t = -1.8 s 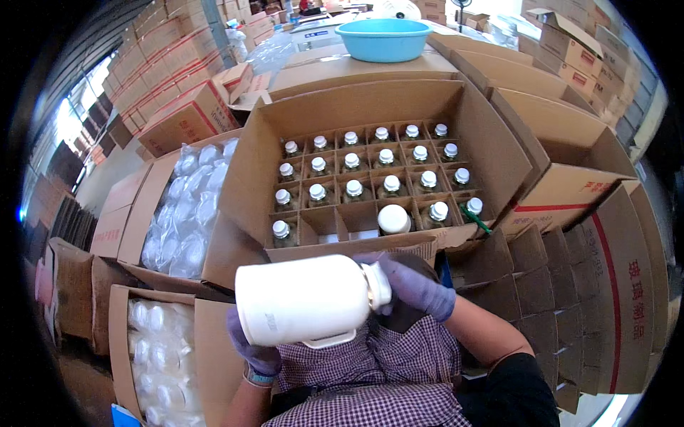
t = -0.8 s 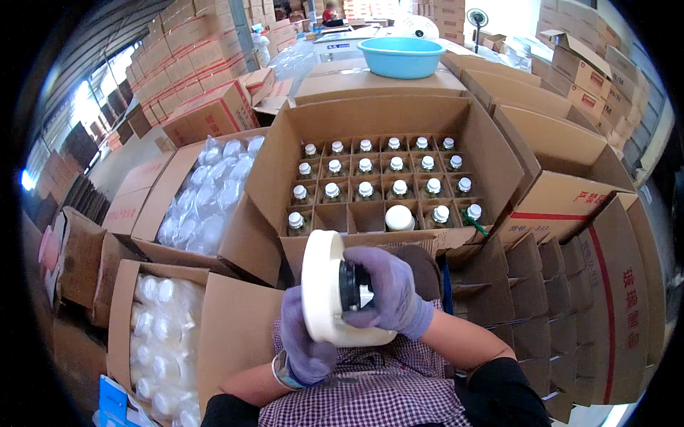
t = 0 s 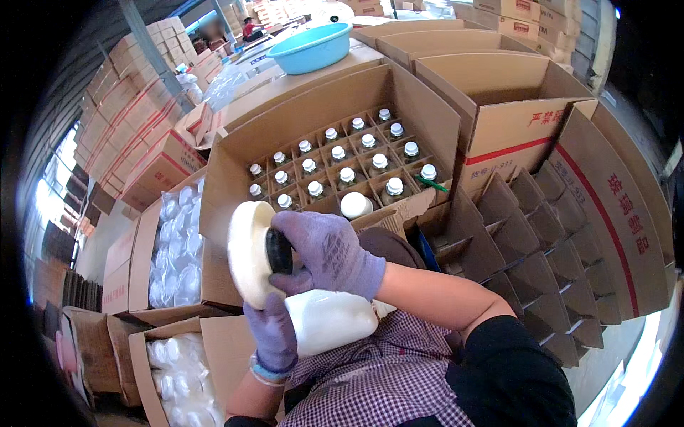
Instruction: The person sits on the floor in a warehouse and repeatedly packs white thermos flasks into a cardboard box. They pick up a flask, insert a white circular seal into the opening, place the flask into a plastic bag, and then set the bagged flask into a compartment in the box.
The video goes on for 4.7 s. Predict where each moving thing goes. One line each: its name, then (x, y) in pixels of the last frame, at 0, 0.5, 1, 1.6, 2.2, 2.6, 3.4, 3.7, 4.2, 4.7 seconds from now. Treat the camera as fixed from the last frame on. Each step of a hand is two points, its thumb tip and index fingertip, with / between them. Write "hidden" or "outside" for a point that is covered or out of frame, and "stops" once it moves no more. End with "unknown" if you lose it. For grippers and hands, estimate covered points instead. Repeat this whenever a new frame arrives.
white thermos flask: (333, 321) (333, 321) (333, 321) (333, 321) (355, 265) (336, 314) (288, 329) (298, 336) (292, 329) (397, 261)
round white flask base with black center: (258, 254) (261, 233) (292, 221) (385, 176) stops
silvered glass flask liner: hidden hidden hidden (264, 240) (166, 313) (284, 366) (335, 326) (342, 325) (366, 307) hidden
left hand: (281, 296)/(269, 259) (288, 266)/(267, 234) (329, 250)/(295, 205) (280, 250)/(263, 240) (247, 304)/(176, 245) (325, 360)/(280, 307) (278, 321)/(280, 291) (290, 324)/(296, 297) (291, 327)/(300, 307) (317, 266)/(327, 257)
right hand: (274, 274)/(282, 223) (275, 253)/(274, 191) (290, 225)/(277, 197) (368, 222)/(366, 197) (440, 281)/(442, 218) (384, 263)/(364, 233) (316, 356)/(299, 281) (322, 359)/(308, 286) (323, 345)/(328, 281) (457, 237)/(439, 229)

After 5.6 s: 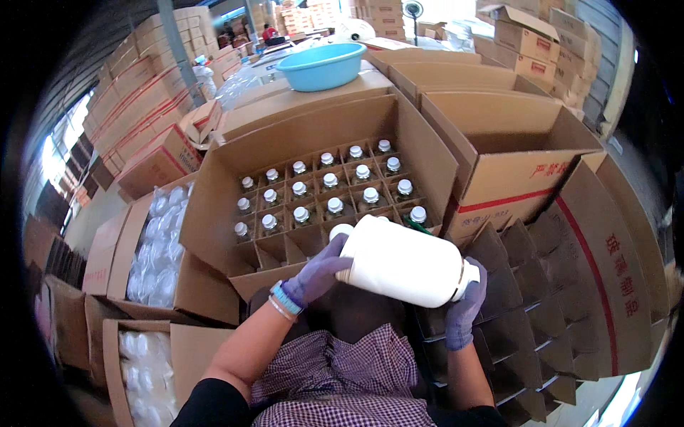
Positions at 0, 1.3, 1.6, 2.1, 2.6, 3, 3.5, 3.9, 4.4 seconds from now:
white thermos flask: (404, 263) (346, 369) (285, 346) (283, 356) (284, 356) (303, 344) (279, 350) (261, 360) (229, 287)
round white flask base with black center: (353, 248) (282, 418) (197, 360) (212, 363) (215, 361) (232, 373) (208, 376) (249, 362) (185, 268)
left hand: (351, 259)/(361, 236) outside/(320, 416) (217, 382)/(242, 319) (211, 359)/(236, 315) (207, 341)/(240, 307) (287, 397)/(236, 329) (218, 380)/(206, 317) (220, 348)/(229, 327) (208, 319)/(225, 308)
right hand: (476, 279)/(467, 261) (364, 314)/(344, 307) (361, 357)/(367, 317) (348, 361)/(346, 334) (350, 366)/(347, 330) (332, 315)/(326, 308) (351, 309)/(338, 300) (285, 363)/(285, 352) (333, 251)/(348, 224)

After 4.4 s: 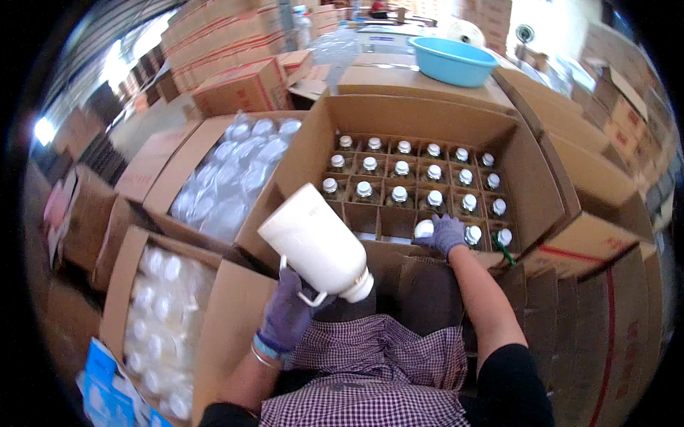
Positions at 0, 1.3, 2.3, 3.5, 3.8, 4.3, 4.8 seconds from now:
white thermos flask: (317, 243) (400, 306) (384, 316) (384, 316) (384, 316) (396, 311) (508, 358)
round white flask base with black center: (284, 209) (415, 268) hidden hidden hidden hidden hidden
white flask cup cap: (425, 230) (382, 349) (380, 363) (380, 363) (380, 363) (383, 364) hidden
clear plastic bag: hidden hidden (357, 175) (383, 240) (391, 245) (375, 293) (487, 341)
left hand: (285, 271)/(307, 265) (335, 367)/(335, 330) (262, 133)/(312, 111) (342, 281)/(343, 283) (340, 298)/(340, 289) (352, 382)/(353, 377) outside
right hand: (415, 240)/(436, 219) (428, 268)/(420, 263) (346, 245)/(360, 199) (419, 305)/(419, 299) (419, 311)/(418, 305) (388, 382)/(405, 341) (470, 364)/(503, 347)

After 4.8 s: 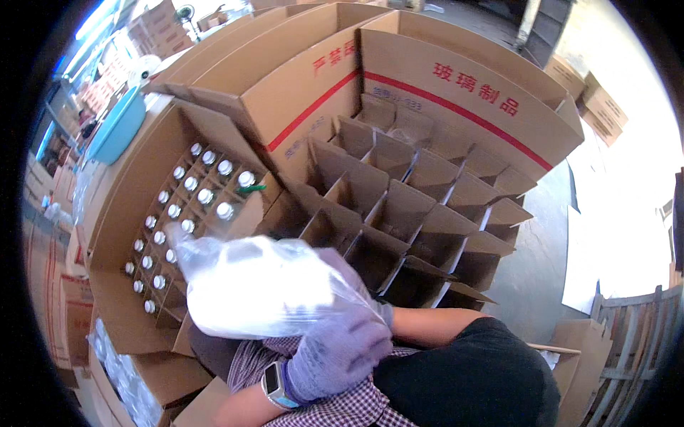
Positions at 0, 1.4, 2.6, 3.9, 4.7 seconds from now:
white thermos flask: outside outside (228, 421) (200, 357) (234, 208)
round white flask base with black center: hidden hidden hidden (161, 382) (175, 250)
white flask cup cap: hidden hidden (261, 424) (205, 246) (205, 246)
left hand: (380, 355)/(383, 340) outside outside (183, 391)/(171, 388) (177, 262)/(169, 256)
right hand: (304, 299)/(303, 259) (305, 191)/(307, 180) (250, 426)/(210, 405) (197, 340)/(152, 324) (269, 211)/(273, 172)

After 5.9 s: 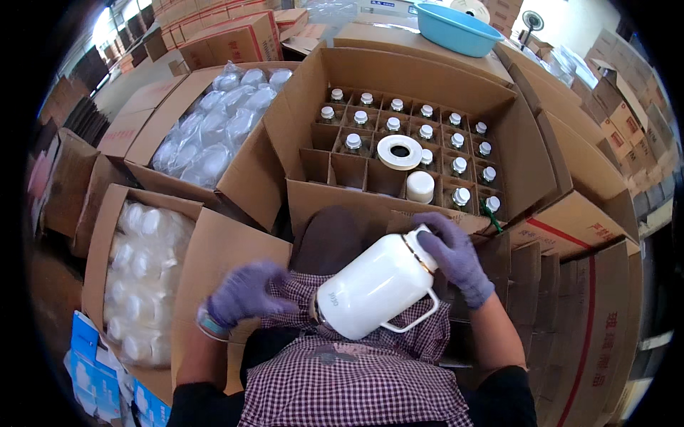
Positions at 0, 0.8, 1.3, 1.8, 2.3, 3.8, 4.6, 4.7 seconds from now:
white thermos flask: (376, 286) (331, 293) (335, 293) (373, 273) stops
round white flask base with black center: (399, 152) (399, 152) (399, 152) (399, 152) (350, 178) (374, 174) (351, 170) (352, 170)
silvered glass flask liner: (316, 310) (353, 290) (378, 311) (380, 273) (381, 241) hidden hidden hidden
left hand: (296, 309)/(288, 277) (322, 266)/(327, 238) (329, 288)/(345, 251) (381, 251)/(374, 243) (326, 165)/(346, 161) (389, 260)/(373, 174) (380, 224)/(380, 162) (357, 183)/(374, 151)
right hand: (421, 238)/(417, 224) (356, 340)/(393, 247) (360, 336)/(401, 278) (416, 196)/(420, 184) (375, 152)/(364, 142) (394, 170)/(398, 147) (360, 178)/(368, 149) (368, 173)/(381, 141)

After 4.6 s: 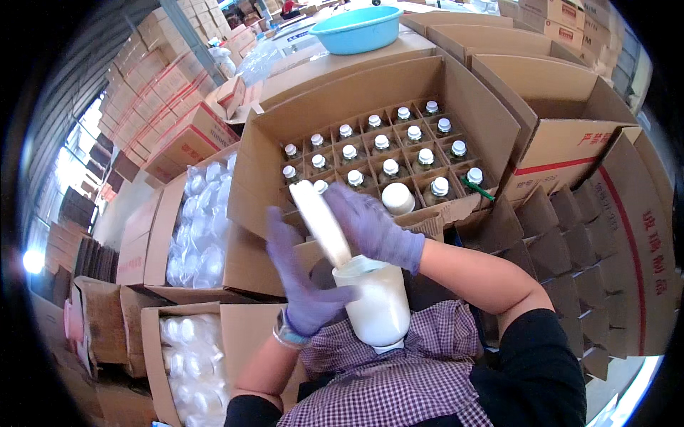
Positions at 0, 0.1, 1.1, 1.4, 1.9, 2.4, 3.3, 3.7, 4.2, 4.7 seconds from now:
white thermos flask: (376, 303) (376, 303) (373, 308) (376, 314) (376, 304) (411, 306) (409, 320) (386, 325) (298, 282) (308, 260)
round white flask base with black center: (321, 223) (321, 223) (359, 252) (359, 267) (360, 262) (412, 266) (409, 290) (379, 291) (241, 266) (241, 260)
white flask cup cap: (398, 199) (398, 199) (398, 199) (398, 199) (398, 199) (398, 199) (398, 199) (398, 199) (391, 192) (389, 277)
left hand: (347, 271)/(319, 220) (296, 257)/(314, 210) (340, 285)/(358, 279) (354, 312)/(364, 291) (337, 252)/(328, 243) (381, 310)/(368, 286) (402, 356)/(377, 311) (369, 340)/(359, 304) (275, 311)/(298, 289) (288, 308)/(306, 307)
right hand: (323, 233)/(318, 203) (325, 226)/(324, 191) (386, 275)/(373, 270) (386, 268)/(375, 275) (374, 274)/(358, 254) (392, 275)/(387, 258) (388, 297)/(379, 275) (375, 312)/(347, 274) (396, 208)/(394, 173) (393, 242)/(367, 259)

